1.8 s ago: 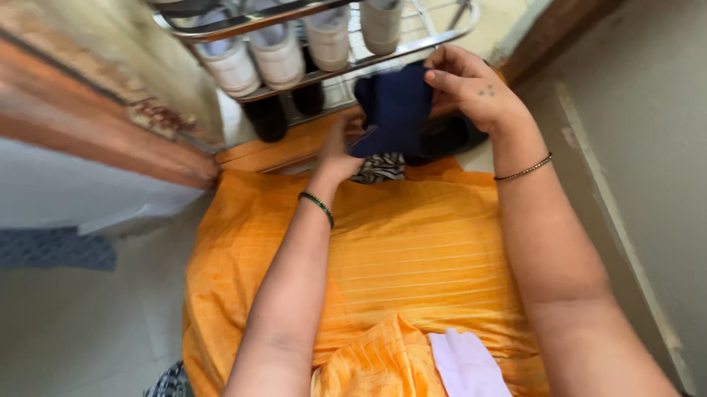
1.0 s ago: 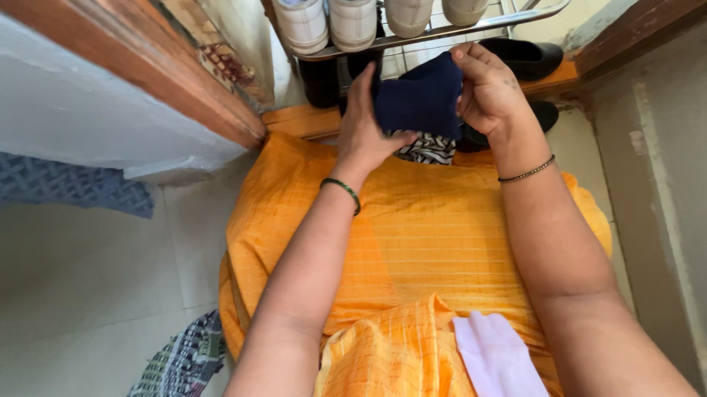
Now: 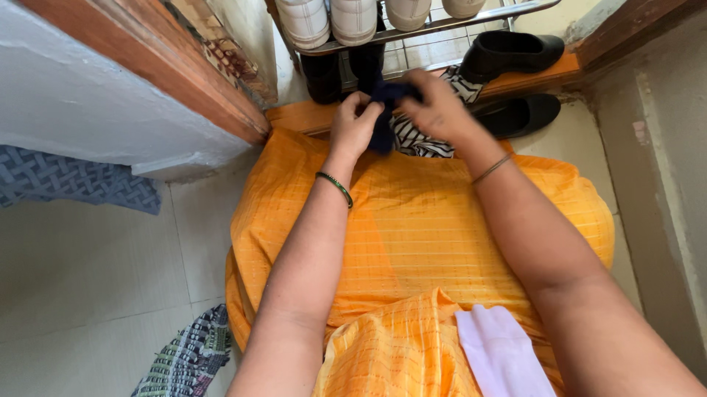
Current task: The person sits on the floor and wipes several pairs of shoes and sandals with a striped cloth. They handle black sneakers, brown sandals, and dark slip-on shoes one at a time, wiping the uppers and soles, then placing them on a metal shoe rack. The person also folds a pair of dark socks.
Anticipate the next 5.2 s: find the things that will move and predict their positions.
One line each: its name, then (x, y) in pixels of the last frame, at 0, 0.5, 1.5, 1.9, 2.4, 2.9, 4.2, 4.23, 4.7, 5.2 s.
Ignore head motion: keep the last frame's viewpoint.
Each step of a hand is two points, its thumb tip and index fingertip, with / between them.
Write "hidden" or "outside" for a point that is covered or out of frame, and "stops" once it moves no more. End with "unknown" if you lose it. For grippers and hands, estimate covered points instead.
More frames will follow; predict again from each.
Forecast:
navy blue sock: (386, 108) (407, 110) (383, 122) (398, 105) (390, 122) (402, 85) (408, 91) (411, 90) (408, 80) (418, 97)
left hand: (377, 103)/(375, 107) (397, 104)/(398, 96) (381, 88)/(385, 94) (364, 82)/(379, 80) (384, 86)/(389, 84) (403, 92)/(402, 90) (405, 93)/(407, 96) (410, 95)/(411, 97) (427, 99)/(424, 96) (456, 137)/(449, 133)
right hand: (400, 106)/(397, 87) (422, 87)/(420, 65) (396, 110)/(396, 97) (432, 74)/(436, 71) (405, 92)/(397, 108) (401, 94)/(408, 82) (406, 100)/(400, 96) (408, 100)/(401, 95) (427, 87)/(418, 83) (403, 84)/(395, 95)

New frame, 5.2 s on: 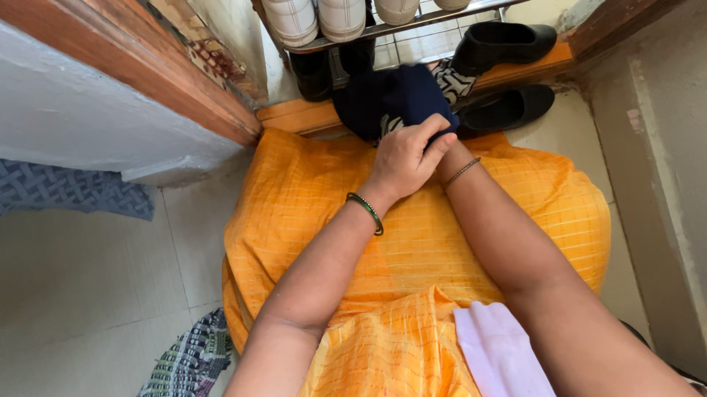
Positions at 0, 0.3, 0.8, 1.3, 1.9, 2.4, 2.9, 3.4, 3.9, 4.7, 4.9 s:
navy blue sock: (413, 93) (435, 101) (480, 112) (410, 113) (391, 98) (415, 68) (401, 96) (391, 106) (392, 110) (392, 107) (397, 106)
left hand: (452, 133)/(445, 128) (490, 167)/(482, 159) (524, 218)/(515, 208) (397, 89)/(391, 92) (322, 66)/(321, 73) (280, 73)/(279, 82) (407, 102)/(394, 83) (390, 90)/(382, 81) (392, 99)/(388, 87) (389, 93)/(392, 94) (390, 92)/(392, 90)
right hand: (397, 79)/(389, 91) (410, 73)/(403, 86) (467, 33)/(453, 41) (371, 112)/(371, 99) (432, 106)/(414, 88) (539, 7)/(553, 13) (429, 87)/(423, 73) (415, 86)/(413, 80) (410, 89)/(414, 85) (411, 85)/(410, 75) (420, 76)/(427, 65)

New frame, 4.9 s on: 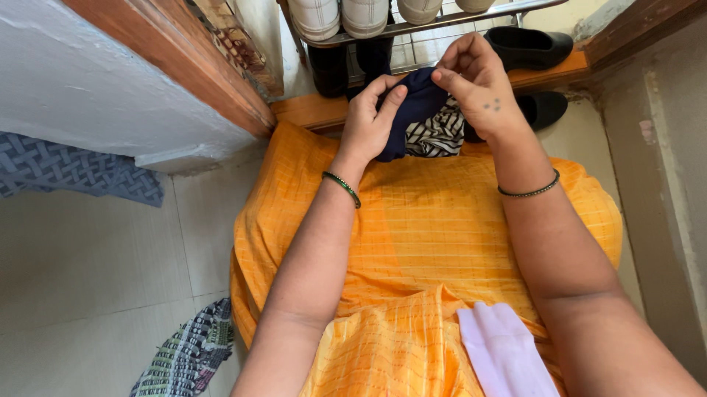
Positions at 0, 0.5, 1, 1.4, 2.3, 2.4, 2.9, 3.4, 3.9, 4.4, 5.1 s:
navy blue sock: (412, 104) (400, 111) (412, 110) (396, 113) (421, 89) (425, 86) (423, 85) (403, 98) (387, 82) (398, 95) (396, 105)
left hand: (406, 89)/(408, 88) (410, 92)/(408, 94) (410, 94)/(407, 90) (392, 92)/(396, 81) (420, 116)/(405, 85) (427, 127)/(413, 93) (405, 102)/(407, 78) (377, 76)/(376, 77) (387, 89)/(351, 39) (395, 90)/(383, 50) (391, 83)/(382, 79)
right hand: (436, 75)/(444, 64) (423, 96)/(424, 86) (434, 78)/(441, 64) (417, 99)/(419, 81) (452, 64)/(450, 61) (465, 55)/(464, 48) (450, 54)/(451, 37) (432, 86)/(446, 37) (428, 78)/(426, 67) (429, 83)/(427, 66) (422, 95)/(428, 64)

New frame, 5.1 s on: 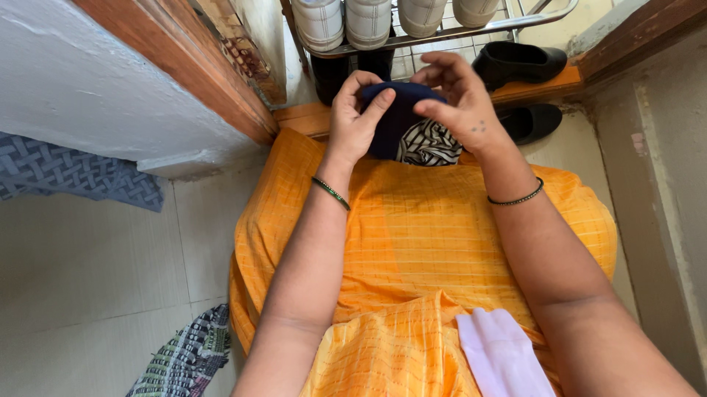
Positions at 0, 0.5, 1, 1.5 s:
navy blue sock: (395, 112) (431, 95) (407, 98) (406, 96)
left hand: (391, 91)/(383, 87) (415, 137)/(414, 110) (403, 111)/(393, 82) (401, 110)/(391, 71)
right hand: (421, 103)/(427, 74) (476, 55)/(469, 47) (437, 85)/(446, 67) (409, 114)/(404, 90)

